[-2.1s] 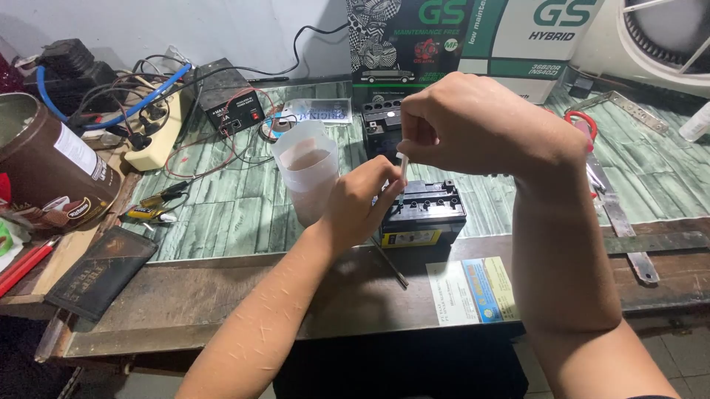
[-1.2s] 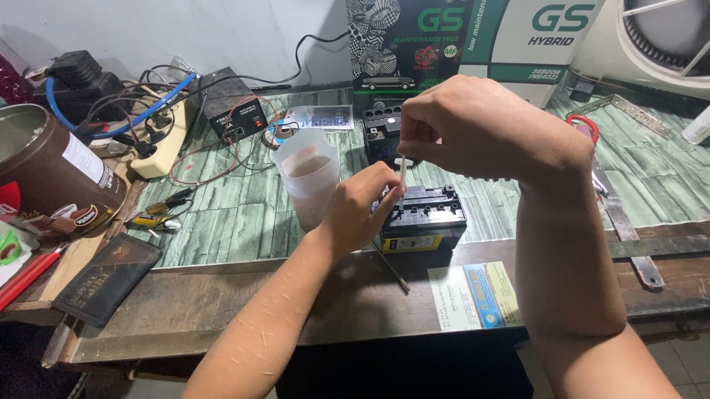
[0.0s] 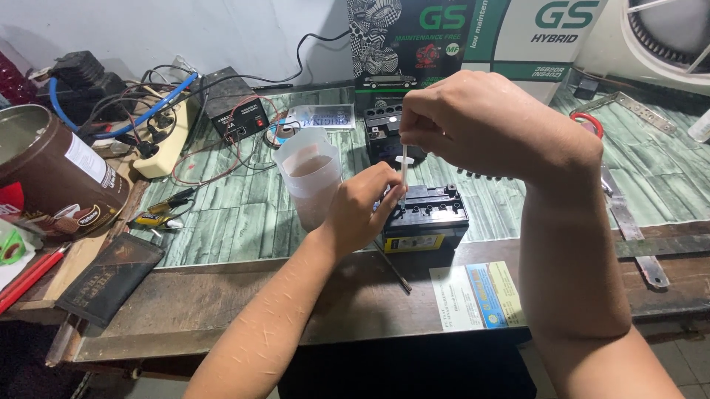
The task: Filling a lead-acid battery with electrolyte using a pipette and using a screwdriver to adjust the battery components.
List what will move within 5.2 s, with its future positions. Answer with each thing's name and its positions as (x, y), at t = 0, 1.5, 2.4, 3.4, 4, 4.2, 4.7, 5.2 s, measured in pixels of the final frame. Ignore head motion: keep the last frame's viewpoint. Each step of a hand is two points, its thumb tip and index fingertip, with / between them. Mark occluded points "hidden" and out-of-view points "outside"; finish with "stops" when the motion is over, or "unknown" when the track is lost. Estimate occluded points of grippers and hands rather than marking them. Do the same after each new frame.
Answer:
thin white plastic syringe: (405, 170) (404, 166) (404, 164) (404, 163) (404, 163) (404, 163) (404, 160) (408, 155)
right hand: (411, 132)/(441, 134) (408, 128)/(431, 128) (414, 118)/(436, 121) (405, 115)/(429, 114) (405, 111)/(427, 107) (404, 110)/(427, 105) (407, 102)/(431, 104) (419, 88)/(433, 87)

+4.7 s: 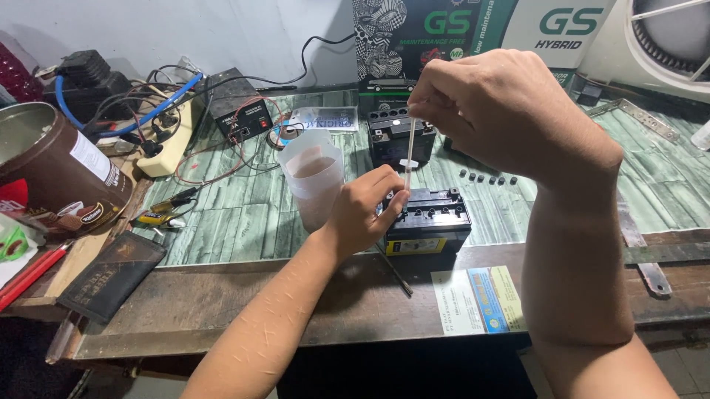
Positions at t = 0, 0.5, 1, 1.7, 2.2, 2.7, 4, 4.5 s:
thin white plastic syringe: (409, 164) (413, 158) (413, 157) (395, 147) (390, 134) (436, 64) (334, 117) (333, 138)
left hand: (405, 191)/(401, 198) (402, 194)/(402, 200) (407, 195)/(406, 199) (402, 191)/(396, 195) (402, 186)/(393, 190) (370, 189)/(377, 198) (410, 213)/(411, 209) (413, 206)/(405, 216)
right hand: (413, 106)/(437, 108) (425, 93)/(440, 91) (423, 91)/(453, 96) (396, 165)/(400, 83) (384, 153)/(370, 37) (413, 69)/(475, 23) (323, 128)/(328, 78) (329, 118)/(325, 108)

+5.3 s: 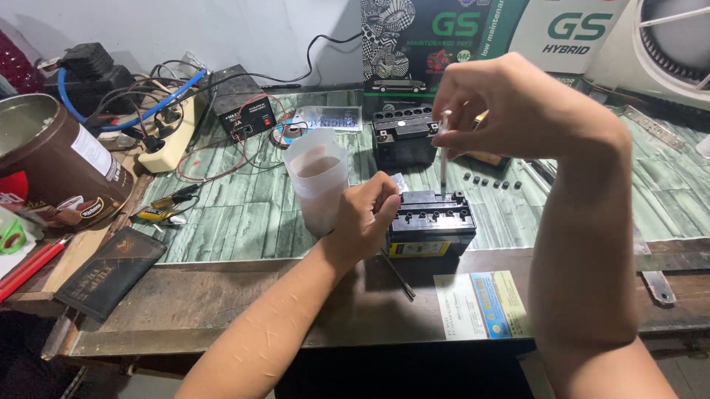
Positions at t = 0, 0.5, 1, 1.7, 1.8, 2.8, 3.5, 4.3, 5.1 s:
thin white plastic syringe: (444, 153) (426, 153) (430, 174) (435, 174) (432, 178) (426, 178) (429, 180) (431, 177) (434, 176)
left hand: (396, 197)/(394, 206) (401, 196)/(401, 202) (425, 199)/(419, 195) (426, 200)/(424, 200) (427, 200)/(423, 202) (427, 190)/(435, 191) (429, 192)/(434, 192) (429, 191)/(433, 191) (433, 196)/(435, 197)
right hand: (440, 146)/(454, 127) (427, 147)/(430, 129) (431, 174)/(438, 161) (435, 166)/(448, 153) (437, 169)/(445, 162) (427, 156)/(437, 162) (427, 159)/(421, 155) (436, 150)/(420, 148) (441, 145)/(427, 146)

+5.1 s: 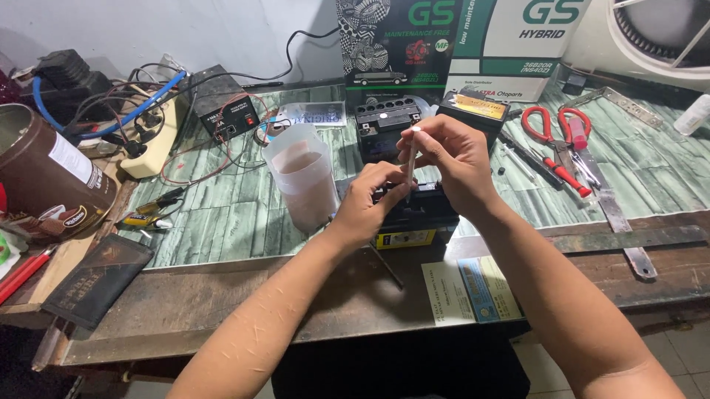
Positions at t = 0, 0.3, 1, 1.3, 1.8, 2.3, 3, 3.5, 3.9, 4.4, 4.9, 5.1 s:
left hand: (412, 183)/(414, 184) (411, 186)/(415, 186) (410, 182)/(418, 178) (410, 182)/(418, 180) (409, 182)/(415, 186) (408, 183)/(414, 185) (408, 181)/(415, 189) (397, 175)/(403, 138) (400, 184)/(411, 150) (402, 186)/(408, 153) stops
right hand: (416, 133)/(403, 134) (418, 130)/(405, 133) (419, 129)/(404, 132) (420, 129)/(405, 129) (421, 130)/(405, 125) (421, 138)/(403, 133) (424, 150)/(401, 117) (430, 157)/(400, 120) (440, 151)/(402, 117) (425, 158)/(400, 113) stops

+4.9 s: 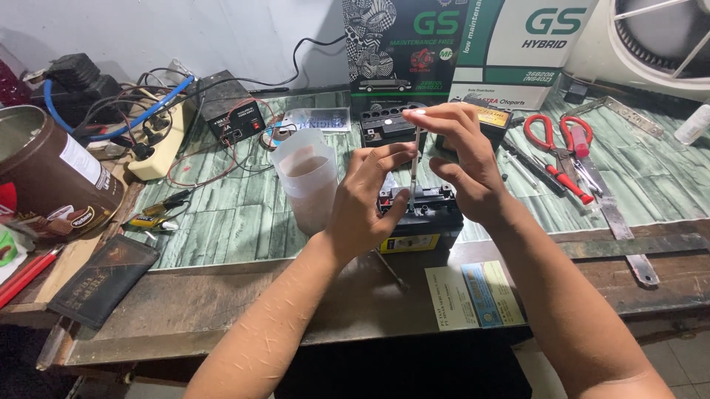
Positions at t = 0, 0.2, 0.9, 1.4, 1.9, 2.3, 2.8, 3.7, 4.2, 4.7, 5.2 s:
thin white plastic syringe: (415, 162) (414, 162) (415, 159) (417, 158) (418, 158) (420, 156) (420, 155) (409, 139) (323, 89) (315, 104) (319, 107)
left hand: (409, 193)/(416, 158) (409, 193)/(415, 157) (407, 189)/(415, 155) (415, 185)/(418, 157) (419, 184)/(422, 159) (419, 184)/(422, 162) (413, 186)/(420, 161) (405, 194)/(397, 160) (409, 220)/(407, 227) (415, 214)/(414, 212) (413, 211)/(412, 216)
right hand: (433, 160)/(410, 115) (430, 160)/(410, 115) (431, 160)/(411, 106) (426, 160)/(416, 104) (431, 159)/(422, 102) (433, 157)/(429, 99) (429, 158)/(430, 97) (403, 152)/(415, 53) (312, 108)/outside (302, 115)/(332, 16) (306, 117)/(320, 44)

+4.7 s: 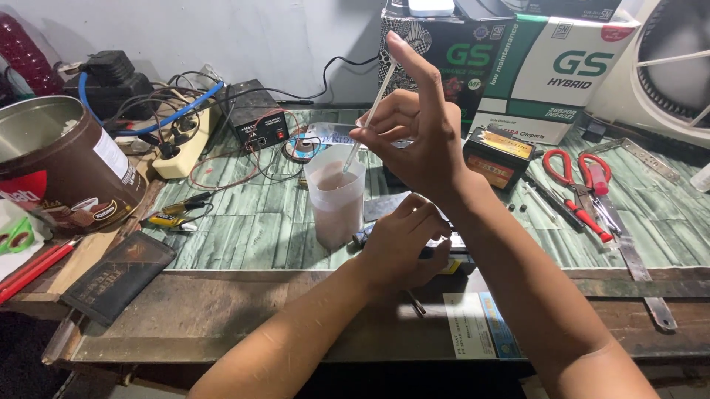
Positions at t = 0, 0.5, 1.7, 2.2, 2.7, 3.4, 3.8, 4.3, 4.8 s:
thin white plastic syringe: (366, 124) (368, 127) (413, 107) (484, 178) (488, 175) (472, 184) (469, 170) (463, 159) (462, 161)
black battery with yellow label: (435, 241) (435, 241) (435, 241) (435, 241) (435, 241) (440, 241) (428, 220) (434, 216) (434, 216)
left hand: (444, 238)/(444, 237) (443, 236)/(442, 240) (442, 233)/(439, 240) (434, 240)/(429, 222) (432, 233)/(428, 224) (466, 262)/(454, 197) (446, 245)/(442, 173) (475, 163)/(456, 158) (468, 175)/(457, 182)
right hand: (349, 133)/(397, 45) (353, 135)/(379, 69) (419, 75)/(430, 62) (482, 172)/(501, 160) (487, 171)/(502, 156) (462, 186)/(467, 168) (459, 180)/(467, 161) (452, 166)/(457, 152) (455, 159)/(457, 154)

